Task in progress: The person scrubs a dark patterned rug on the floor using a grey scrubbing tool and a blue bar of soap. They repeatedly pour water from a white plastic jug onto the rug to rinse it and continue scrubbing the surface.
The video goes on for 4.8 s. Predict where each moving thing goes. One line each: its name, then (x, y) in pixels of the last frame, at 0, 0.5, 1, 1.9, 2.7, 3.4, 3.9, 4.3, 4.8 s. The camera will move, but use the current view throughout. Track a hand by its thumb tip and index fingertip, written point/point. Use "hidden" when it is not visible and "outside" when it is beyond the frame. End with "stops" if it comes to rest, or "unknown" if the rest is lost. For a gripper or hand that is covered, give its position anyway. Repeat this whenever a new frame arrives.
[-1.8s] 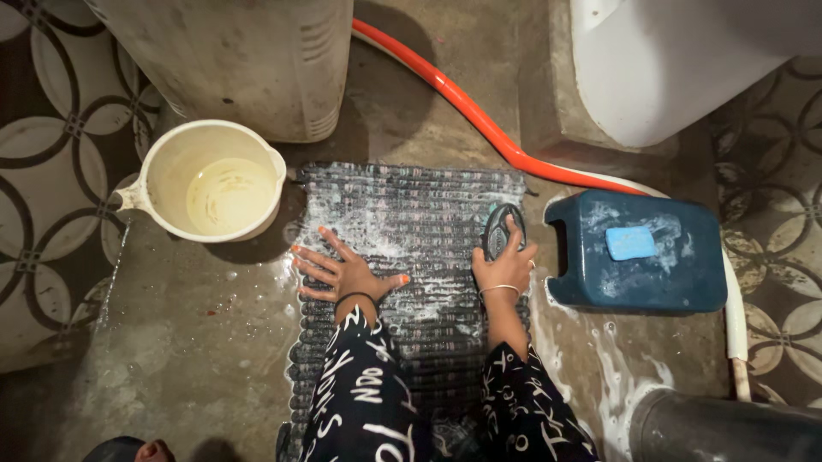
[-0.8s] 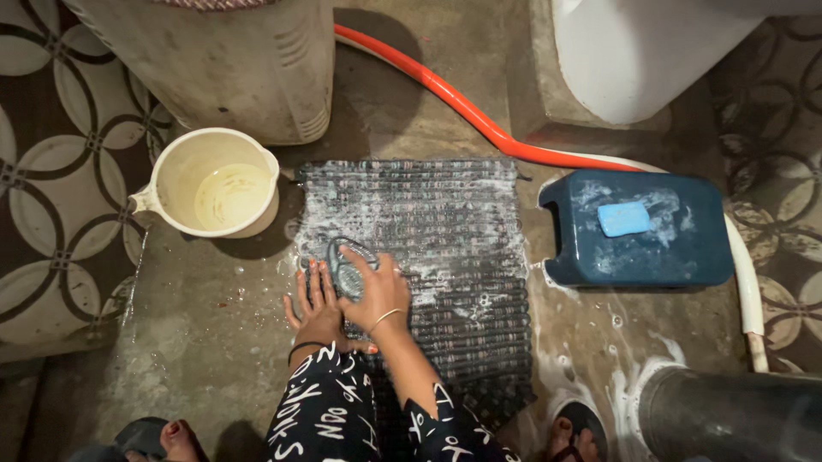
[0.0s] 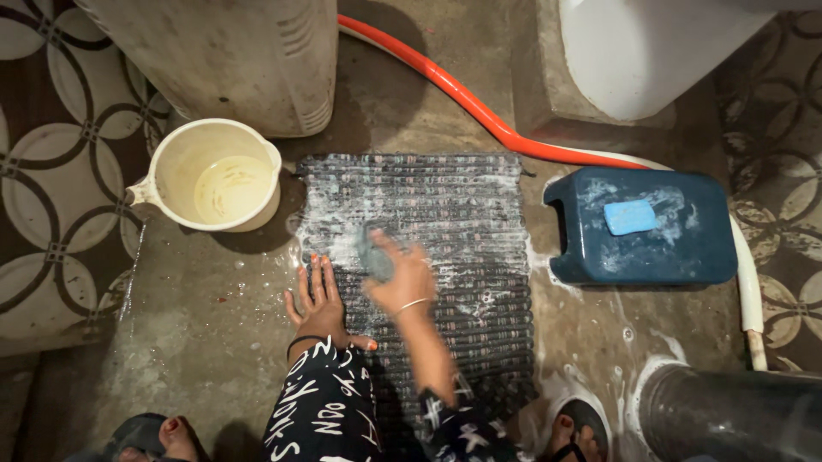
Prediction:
grey scrub brush with teal bristles: (375, 254) (401, 215) (511, 199) (501, 216) (472, 235) (459, 242) stops
white plastic jug: (214, 176) (214, 176) (214, 176) (214, 176) (214, 176) (214, 176) (214, 176) (275, 186) (281, 186)
left hand: (374, 353)/(320, 261) (375, 350)/(321, 260) (372, 350)/(319, 260) (374, 353)/(321, 260) (374, 351)/(321, 261) (374, 348)/(321, 260) (231, 205)/(264, 197) (307, 236)/(256, 224) (308, 237)/(255, 221)
right hand: (368, 287)/(378, 239) (384, 236)/(406, 205) (476, 210)/(509, 177) (473, 225)/(514, 194) (448, 257)/(490, 223) (424, 278)/(484, 229) stops

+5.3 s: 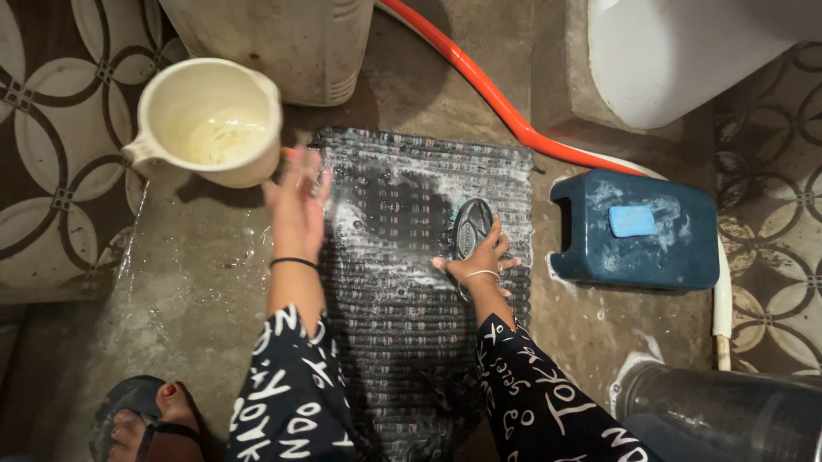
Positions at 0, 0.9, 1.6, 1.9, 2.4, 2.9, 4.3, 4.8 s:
grey scrub brush with teal bristles: (473, 228) (469, 229) (492, 212) (447, 202) (479, 214) (357, 226) (501, 236) (495, 237)
left hand: (295, 163)/(280, 159) (376, 231)/(377, 247) (338, 212)/(372, 246) (336, 212)/(373, 246) (329, 211)/(371, 246) (326, 212)/(360, 243) (325, 211)/(369, 245) (326, 214)/(371, 246)
right hand: (433, 264)/(498, 217) (437, 257)/(503, 224) (469, 229)/(518, 189) (419, 221)/(482, 183) (457, 240)/(498, 193) (363, 262)/(375, 192) (486, 246)/(519, 229) (482, 244)/(502, 229)

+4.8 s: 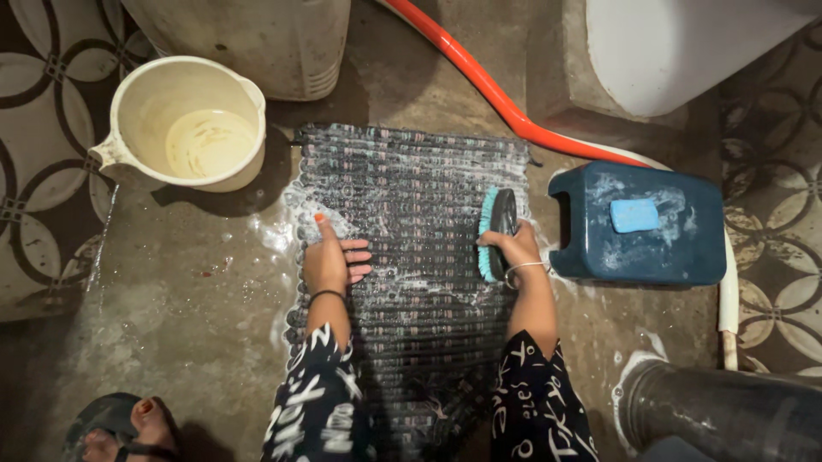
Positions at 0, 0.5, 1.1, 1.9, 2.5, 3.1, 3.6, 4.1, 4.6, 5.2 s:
grey scrub brush with teal bristles: (497, 231) (536, 215) (602, 159) (504, 217) (496, 249) (489, 242) (492, 242) (496, 241) (489, 244) (489, 247)
white plastic jug: (189, 123) (189, 123) (189, 123) (189, 123) (189, 123) (189, 123) (189, 123) (189, 123) (189, 123) (236, 144)
dark patterned woven rug: (408, 269) (414, 265) (421, 240) (418, 249) (410, 270) stops
left hand: (316, 214)/(366, 245) (325, 206)/(282, 207) (306, 136)/(300, 130) (381, 219)/(363, 181) (370, 255)/(353, 214) (443, 234)/(442, 210) (450, 179)/(462, 142) (494, 203)/(521, 179) (318, 162)/(339, 152) (275, 192)/(255, 162)
right hand: (483, 239)/(504, 222) (530, 213)/(530, 219) (594, 168)/(594, 158) (488, 230)/(528, 204) (468, 261)/(525, 238) (459, 246)/(520, 227) (462, 248)/(522, 227) (465, 248)/(525, 228) (458, 249)/(519, 230) (458, 253)/(518, 232)

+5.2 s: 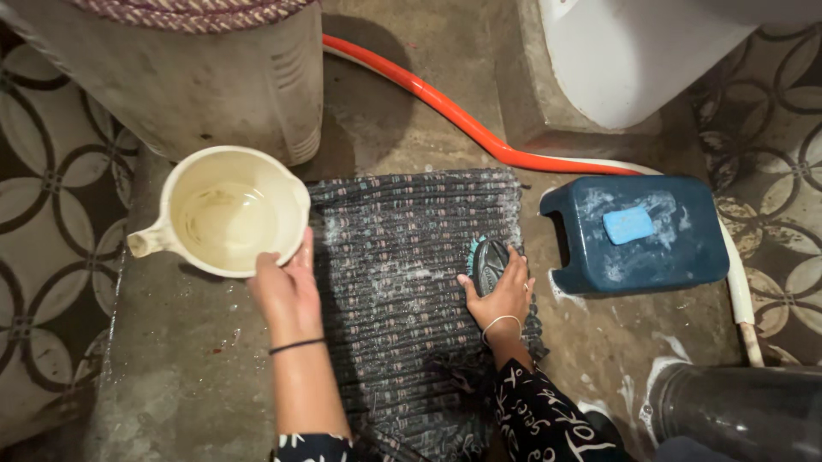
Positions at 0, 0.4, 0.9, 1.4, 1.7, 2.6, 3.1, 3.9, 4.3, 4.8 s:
grey scrub brush with teal bristles: (488, 266) (487, 266) (487, 265) (487, 264) (488, 265) (490, 272) (492, 285) stops
white plastic jug: (235, 212) (328, 177) (314, 199) (168, 239) stops
left hand: (277, 249)/(255, 224) (359, 237)/(276, 208) (349, 246)/(282, 243) (229, 247)/(248, 232) (396, 266)/(319, 236) (422, 293)/(338, 237) (423, 292)/(338, 239) (423, 294)/(338, 244) (420, 298)/(336, 242) (411, 292)/(336, 242)
right hand: (459, 276)/(513, 246) (459, 274)/(513, 246) (459, 273)/(514, 246) (460, 274)/(515, 244) (459, 275)/(514, 245) (465, 288)/(511, 251) (604, 229)/(655, 214) (609, 242)/(610, 218) (414, 255)/(422, 219) (391, 264)/(448, 228)

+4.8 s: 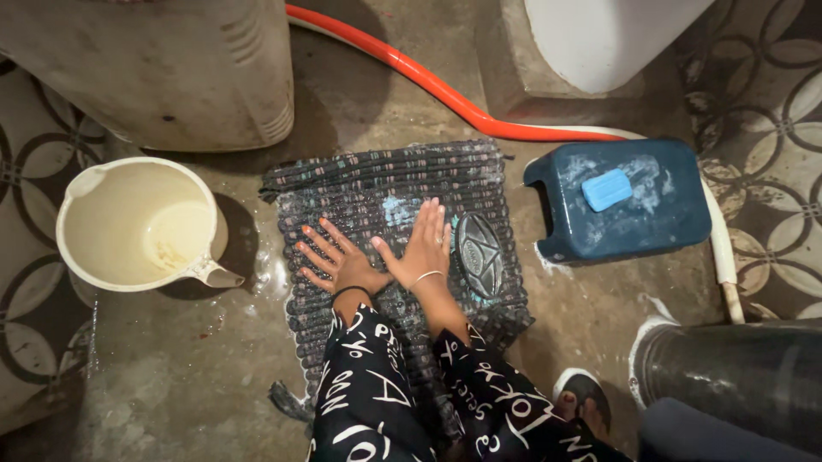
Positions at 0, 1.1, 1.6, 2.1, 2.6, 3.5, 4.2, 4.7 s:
grey scrub brush with teal bristles: (479, 255) (476, 247) (376, 219) (420, 211) (502, 208) (431, 212) (464, 210) (468, 214)
right hand: (376, 241)/(433, 202) (449, 254)/(491, 209) (360, 244)/(363, 192) (400, 231)/(420, 183) (470, 223)/(497, 180) (412, 234)/(431, 185) (438, 227)/(475, 188) (453, 237)/(464, 186)

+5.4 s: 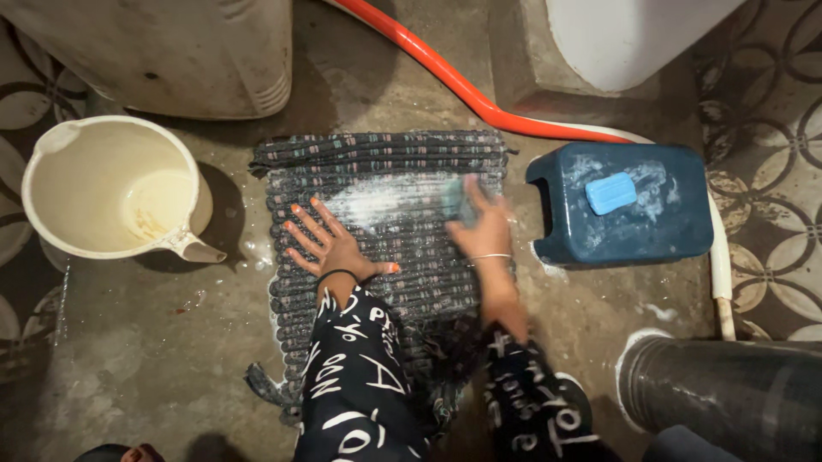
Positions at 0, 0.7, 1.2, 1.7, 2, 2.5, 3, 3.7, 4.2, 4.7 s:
grey scrub brush with teal bristles: (466, 203) (406, 226) (406, 226) (406, 226) (406, 226) (381, 249) (417, 229) (312, 218) (308, 216) (398, 237)
left hand: (398, 267)/(308, 202) (374, 266)/(306, 199) (383, 266)/(322, 201) (303, 325)/(232, 300) (326, 329)/(245, 307) (440, 261)/(376, 212) (437, 257)/(419, 196) (355, 240)/(302, 188) (336, 250)/(311, 188) (420, 272)/(407, 218)
right hand: (449, 227)/(469, 174) (429, 228)/(458, 194) (434, 242)/(466, 211) (429, 250)/(472, 208) (408, 211)/(393, 200) (437, 266)/(458, 226) (439, 261)/(466, 223) (441, 254)/(464, 220) stops

